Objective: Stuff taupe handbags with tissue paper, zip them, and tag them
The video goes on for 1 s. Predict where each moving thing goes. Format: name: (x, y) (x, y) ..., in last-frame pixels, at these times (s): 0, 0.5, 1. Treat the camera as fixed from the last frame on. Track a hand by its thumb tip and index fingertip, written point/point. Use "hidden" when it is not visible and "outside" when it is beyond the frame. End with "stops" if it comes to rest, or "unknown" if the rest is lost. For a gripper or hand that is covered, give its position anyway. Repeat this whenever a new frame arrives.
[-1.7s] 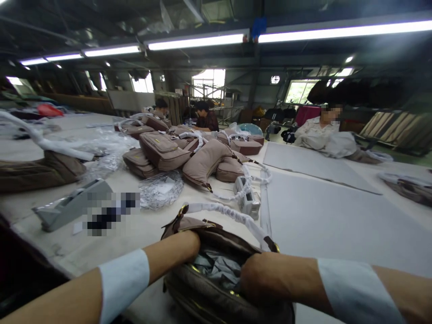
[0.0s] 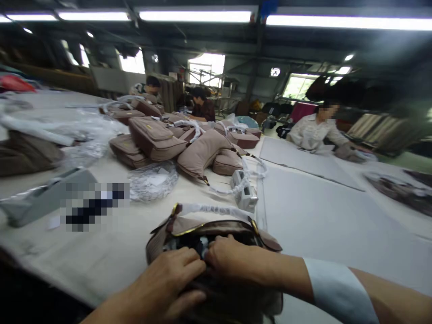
taupe handbag with gold zipper: (213, 261) (199, 256) (208, 248)
coiled brown leather strap: (203, 247) (217, 248) (217, 248)
white tissue paper sheets: (334, 234) (334, 234) (387, 255)
left hand: (195, 290)/(201, 278) (192, 275)/(220, 271) outside
right hand: (208, 275)/(210, 270) (303, 305)/(287, 283) (323, 322)/outside

